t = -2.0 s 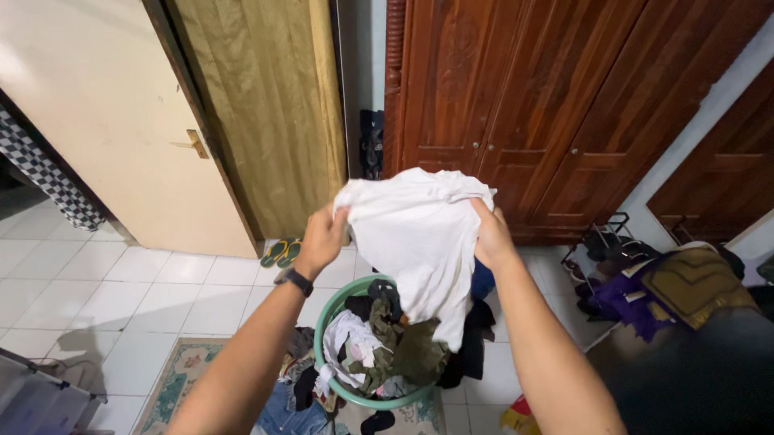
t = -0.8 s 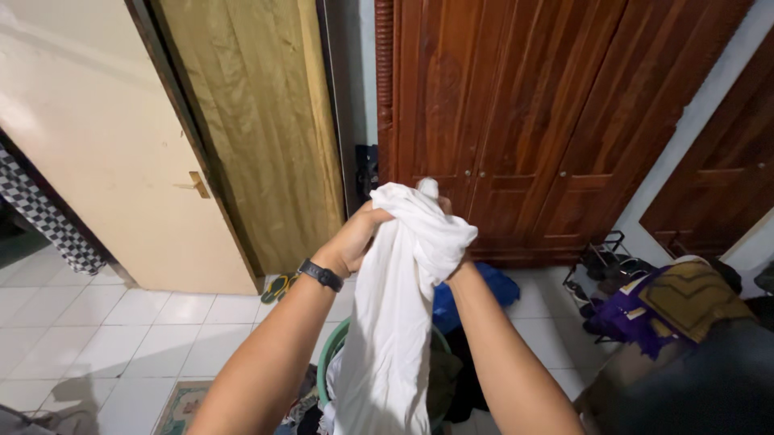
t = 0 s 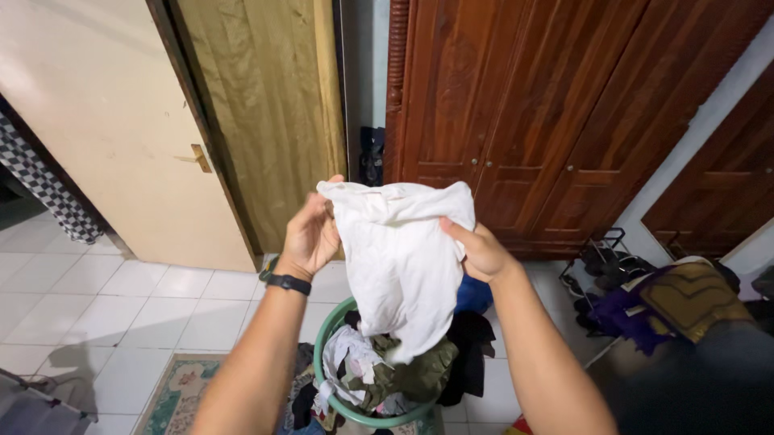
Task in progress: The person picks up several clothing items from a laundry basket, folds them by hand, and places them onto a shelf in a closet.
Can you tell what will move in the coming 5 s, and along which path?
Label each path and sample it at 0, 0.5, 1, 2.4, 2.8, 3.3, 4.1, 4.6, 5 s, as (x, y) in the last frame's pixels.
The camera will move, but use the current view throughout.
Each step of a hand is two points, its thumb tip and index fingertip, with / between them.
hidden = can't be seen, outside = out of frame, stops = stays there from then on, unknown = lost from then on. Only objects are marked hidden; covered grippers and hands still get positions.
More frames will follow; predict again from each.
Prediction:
white T-shirt: (399, 254) (414, 315) (391, 332) (403, 289) (436, 320) (345, 270) (375, 296) (405, 292) (450, 283)
left hand: (318, 195)/(342, 178) (399, 304)/(420, 295) (365, 267)/(397, 288) (363, 238)/(363, 235) (397, 299)/(411, 306) (371, 281)/(388, 271) (345, 295)/(377, 280) (353, 284)/(377, 273) (417, 271)/(427, 268)
right hand: (443, 223)/(428, 209) (436, 225)/(442, 232) (412, 321)/(391, 297) (410, 272)/(401, 246) (419, 236)/(438, 257) (371, 236)/(356, 236) (434, 274)/(425, 291) (442, 268)/(429, 266) (519, 263)/(486, 262)

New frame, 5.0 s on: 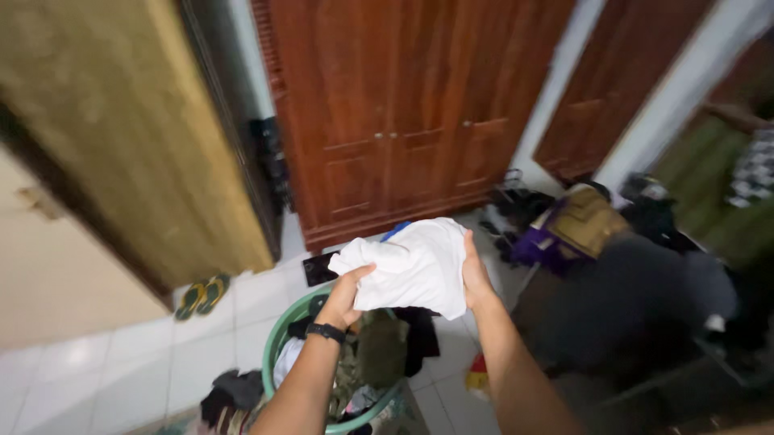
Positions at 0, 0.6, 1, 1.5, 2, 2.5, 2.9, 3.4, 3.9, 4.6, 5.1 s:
white T-shirt: (409, 268) (529, 329) outside outside outside outside hidden hidden hidden hidden hidden
left hand: (373, 265)/(382, 259) (487, 291)/(505, 303) (643, 390)/(658, 404) outside outside outside unknown
right hand: (468, 233)/(437, 238) (595, 327)/(577, 318) outside outside outside unknown

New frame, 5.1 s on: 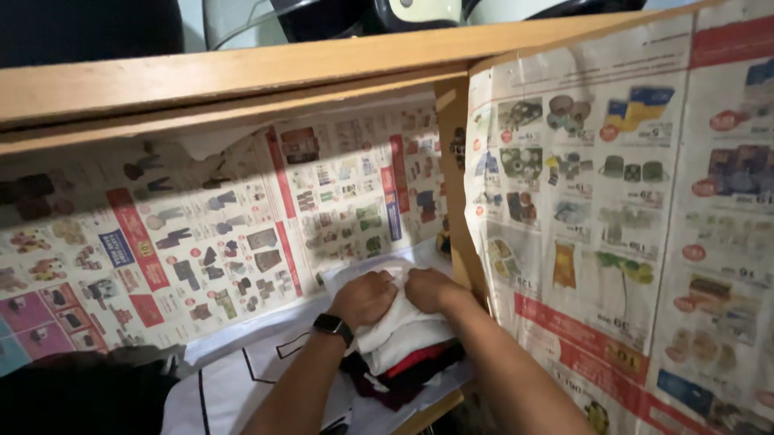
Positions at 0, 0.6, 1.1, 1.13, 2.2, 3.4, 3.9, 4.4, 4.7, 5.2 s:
white T-shirt: (389, 302) (393, 302) (409, 304) (408, 305) (426, 336) hidden hidden hidden hidden hidden
left hand: (391, 287)/(389, 282) (318, 295)/(334, 268) (362, 357)/(376, 304) (360, 357)/(375, 304) outside unknown
right hand: (414, 290)/(416, 291) (422, 261)/(413, 253) (414, 303)/(405, 286) (411, 305)/(404, 287) outside unknown

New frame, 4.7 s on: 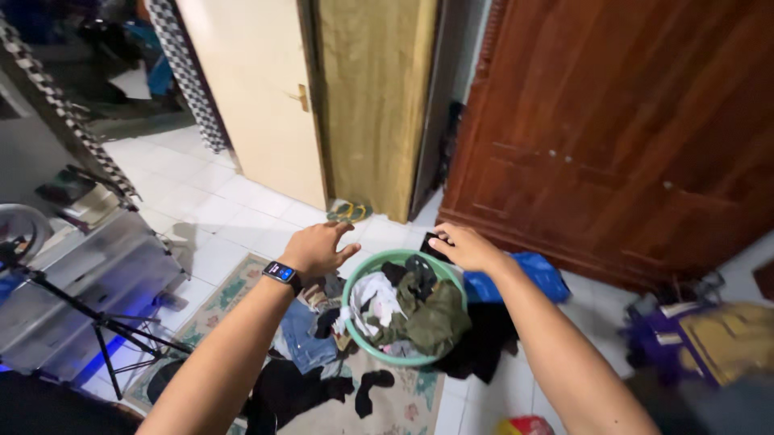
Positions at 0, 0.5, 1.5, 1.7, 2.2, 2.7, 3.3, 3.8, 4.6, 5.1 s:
white cropped T-shirt: (381, 304) (381, 304) (381, 304) (381, 304) (381, 304) (362, 301) (364, 305) (366, 303) (374, 296) (381, 266)
left hand: (359, 247)/(350, 229) (342, 226)/(335, 213) (334, 213)/(337, 211) (336, 235)/(340, 232) (347, 277)/(350, 274) (359, 287)/(364, 276) (357, 299)/(362, 292) (358, 302)/(362, 294) (364, 292)/(366, 288) (366, 277)/(363, 277)
right hand: (432, 244)/(435, 232) (409, 222)/(413, 212) (377, 212)/(386, 209) (378, 233)/(387, 233) (368, 268)/(374, 266) (364, 292)/(369, 286) (365, 305)/(373, 292) (366, 304)/(374, 292) (374, 292)/(377, 286) (391, 257)/(395, 251)

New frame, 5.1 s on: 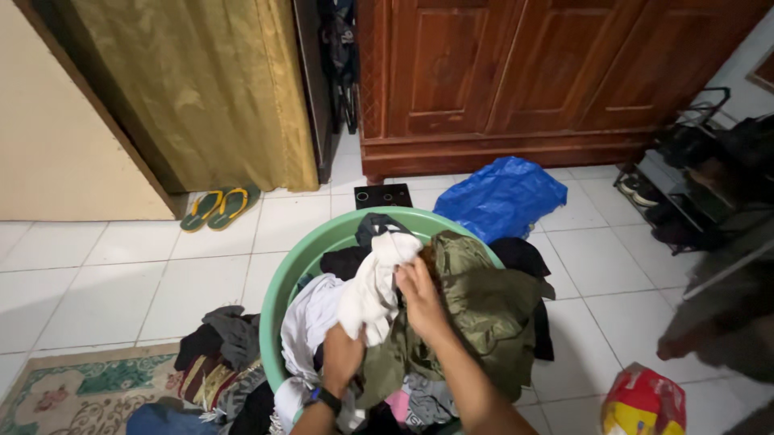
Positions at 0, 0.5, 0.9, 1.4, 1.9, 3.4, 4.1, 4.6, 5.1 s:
white cropped T-shirt: (375, 288) (348, 286) (363, 292) (380, 287) (354, 246) hidden hidden outside hidden
left hand: (370, 329)/(362, 328) (344, 284)/(331, 263) (373, 303)/(324, 266) (377, 331)/(341, 269) (268, 227)/(270, 217) unknown
right hand: (410, 275)/(407, 257) (367, 343)/(380, 297) (392, 287)/(393, 281) (453, 263)/(445, 257) (501, 155)/(484, 151) unknown

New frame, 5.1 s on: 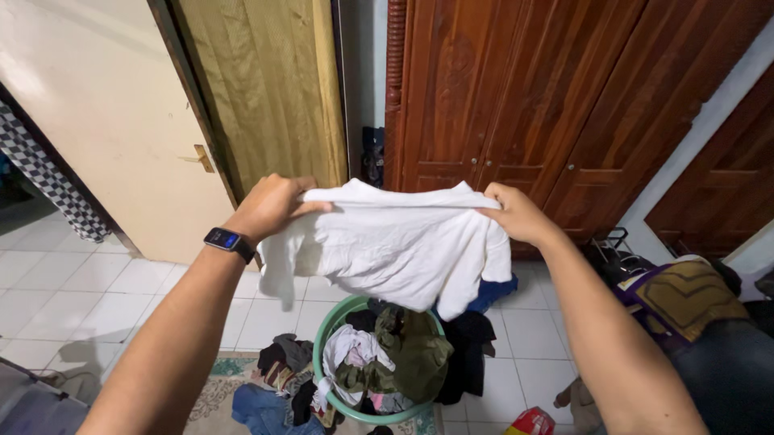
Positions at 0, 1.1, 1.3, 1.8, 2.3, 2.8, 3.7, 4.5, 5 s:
white cropped T-shirt: (393, 244) (416, 249) (416, 250) (424, 248) (414, 251) (398, 259) (392, 284) (436, 276) (402, 291)
left hand: (330, 209)/(308, 201) (324, 172)/(330, 186) (326, 186)/(327, 192) (335, 183)/(327, 185) (447, 123)/(426, 114) (422, 163)/(395, 160) (403, 180)/(417, 172) (412, 256)/(429, 229) (395, 253)/(401, 254)
right hand: (475, 208)/(486, 208) (510, 171)/(517, 186) (512, 167)/(514, 182) (520, 159)/(520, 168) (428, 129)/(418, 132) (422, 214)/(416, 199) (425, 201)/(419, 177) (457, 187)/(471, 150) (419, 280)/(412, 257)

